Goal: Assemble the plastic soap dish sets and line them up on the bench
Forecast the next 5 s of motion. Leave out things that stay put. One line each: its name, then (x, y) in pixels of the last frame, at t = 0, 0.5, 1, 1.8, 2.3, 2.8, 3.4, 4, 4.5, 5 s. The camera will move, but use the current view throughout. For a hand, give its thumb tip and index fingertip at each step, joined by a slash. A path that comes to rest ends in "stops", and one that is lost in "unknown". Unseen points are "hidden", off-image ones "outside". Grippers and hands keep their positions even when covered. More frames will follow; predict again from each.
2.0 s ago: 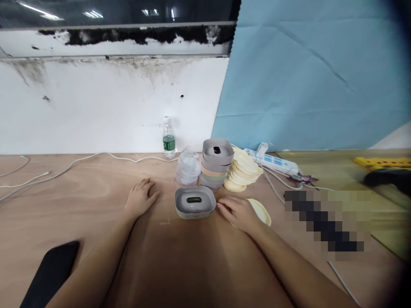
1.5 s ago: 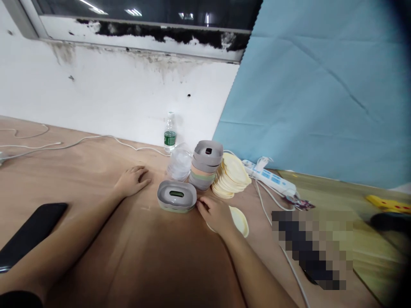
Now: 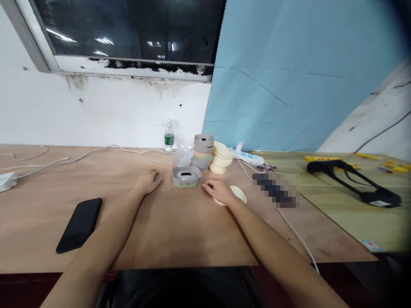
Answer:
cream soap dish base: (231, 196) (231, 196) (231, 196) (198, 199) (178, 201) (179, 207) stops
grey slotted soap tray: (187, 175) (187, 175) (187, 175) (187, 175) (187, 175) (187, 175) (184, 174) (186, 180) (185, 186) (182, 194)
left hand: (163, 178)/(159, 174) (162, 182)/(159, 177) (163, 185)/(159, 177) (164, 187)/(160, 178) (164, 187)/(160, 179) (169, 188)/(163, 176) unknown
right hand: (204, 184)/(206, 189) (193, 188)/(192, 190) (224, 179)/(224, 177) (204, 188)/(206, 191) (194, 197)/(193, 194) (195, 183)/(196, 173) (197, 185)/(196, 182) (204, 181)/(196, 176) (200, 190)/(197, 181) (195, 202)/(192, 190)

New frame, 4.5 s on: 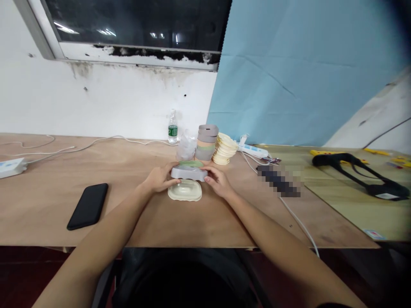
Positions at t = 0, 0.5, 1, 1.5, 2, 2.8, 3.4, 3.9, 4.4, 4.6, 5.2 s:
grey slotted soap tray: (189, 174) (185, 181) (184, 185) stops
clear plastic lid: (187, 138) (187, 138) (187, 138) (187, 138) (187, 138) (185, 143) (185, 137) (187, 162) (188, 169) (188, 174) (186, 178)
left hand: (179, 180)/(179, 163) (177, 177)/(178, 171) (179, 176)/(179, 173) (179, 184)/(178, 172) (178, 179)/(179, 174) (174, 179)/(177, 177) (178, 177)/(177, 180) (175, 165)/(173, 154) (178, 170)/(176, 162) (177, 169)/(175, 165) (179, 173)/(177, 168)
right hand: (204, 177)/(201, 168) (198, 188)/(196, 177) (198, 196)/(196, 183) (196, 201)/(196, 185) (193, 195)/(194, 188) (185, 151)/(186, 145) (190, 140)/(192, 140) (204, 163)/(202, 171) (200, 166)/(203, 181) (198, 168)/(202, 183) (196, 170)/(202, 183)

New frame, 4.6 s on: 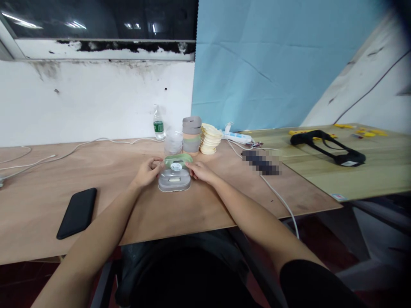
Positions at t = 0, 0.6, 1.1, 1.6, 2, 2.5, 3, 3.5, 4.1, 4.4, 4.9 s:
cream soap dish base: (175, 183) (175, 183) (175, 183) (175, 183) (172, 184) (148, 169) (130, 161) (137, 160) (128, 157) stops
grey slotted soap tray: (175, 179) (175, 179) (175, 179) (175, 179) (172, 180) (148, 167) (130, 158) (137, 158) (127, 154) stops
clear plastic lid: (175, 168) (175, 172) (174, 175) (175, 176) (172, 175) (147, 162) (130, 155) (136, 153) (127, 150) stops
left hand: (165, 164)/(163, 160) (166, 168)/(166, 163) (168, 173)/(166, 168) (167, 174)/(166, 168) (174, 179)/(174, 169) (147, 164)/(145, 160) (147, 163)/(140, 154) (139, 163)/(143, 155) (140, 162)/(126, 152) (147, 164)/(141, 155) (157, 172)/(156, 165)
right hand: (185, 161)/(191, 174) (184, 163)/(191, 175) (183, 166)/(192, 178) (182, 170)/(192, 179) (181, 170)/(189, 181) (180, 174)/(185, 178) (180, 176)/(183, 177) (183, 170)/(185, 172) (218, 145)/(221, 140) (218, 142)/(223, 133) (218, 143)/(218, 139)

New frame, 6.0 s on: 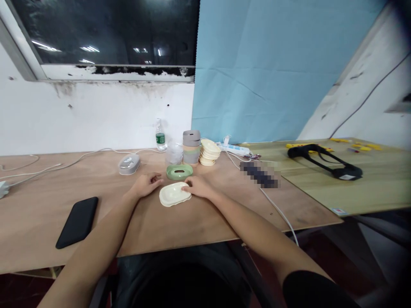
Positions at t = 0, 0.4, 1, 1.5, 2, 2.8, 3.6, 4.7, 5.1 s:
green slotted soap tray: (179, 171) (181, 172) (176, 175) (174, 178) (176, 187) stops
grey slotted soap tray: (191, 135) (191, 135) (191, 135) (191, 135) (191, 135) (191, 136) (180, 153) (184, 157) (188, 163)
left hand: (163, 180)/(161, 176) (167, 188)/(163, 187) (164, 181)/(160, 162) (163, 177)/(162, 165) (166, 184)/(164, 186) (167, 184)/(167, 182) (163, 180)/(162, 172) (165, 175)/(164, 166) (165, 186)/(169, 177)
right hand: (182, 187)/(185, 186) (190, 179)/(190, 176) (184, 180)/(187, 171) (187, 174)/(187, 165) (185, 180)/(183, 179) (194, 150)/(195, 144) (186, 171)/(190, 168) (195, 164)/(196, 164) (197, 168)/(200, 172)

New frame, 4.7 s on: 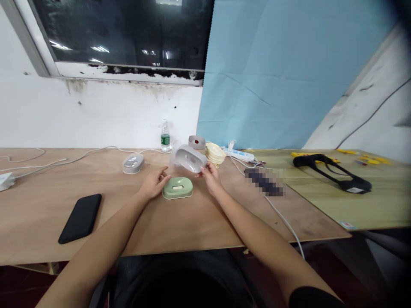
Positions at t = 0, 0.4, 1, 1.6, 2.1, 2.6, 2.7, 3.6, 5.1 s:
cream soap dish base: (178, 191) (178, 191) (178, 191) (178, 191) (178, 191) (178, 191) (178, 191) (178, 191) (162, 202)
green slotted soap tray: (178, 187) (178, 187) (178, 187) (178, 187) (178, 187) (178, 187) (178, 187) (178, 187) (162, 199)
grey slotted soap tray: (191, 159) (193, 165) (189, 174) stops
clear plastic lid: (179, 151) (179, 151) (179, 151) (178, 151) (179, 171) (180, 175) (180, 176) (180, 184) (162, 193)
left hand: (170, 176)/(168, 167) (168, 187)/(172, 178) (166, 187)/(173, 179) (166, 187)/(173, 179) (168, 176)/(164, 161) (168, 175)/(165, 163) (169, 176)/(168, 166) (172, 183)/(169, 177) (169, 187)/(168, 181)
right hand: (201, 167)/(201, 167) (202, 171)/(204, 175) (196, 166)/(193, 165) (181, 152)/(181, 148) (191, 173)/(194, 173) (190, 172)/(190, 166) (190, 172)/(190, 167) (189, 179)/(186, 179) (188, 180)/(189, 184)

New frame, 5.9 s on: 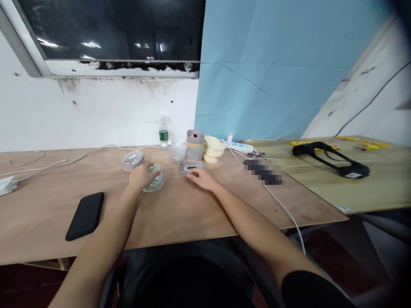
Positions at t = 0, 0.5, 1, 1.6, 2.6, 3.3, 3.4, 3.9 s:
cream soap dish base: (153, 181) (151, 178) (153, 179) (157, 180) (155, 176) (156, 173) stops
green slotted soap tray: (153, 179) (150, 176) (153, 176) (157, 176) (155, 173) (156, 170) stops
clear plastic lid: (153, 175) (150, 171) (152, 172) (157, 173) (155, 169) (156, 167) stops
left hand: (160, 171)/(153, 166) (148, 166)/(145, 165) (151, 166)/(149, 165) (158, 170)/(152, 159) (165, 181)/(162, 164) (162, 178)/(158, 164) (162, 177)/(157, 164) (162, 175)/(156, 161)

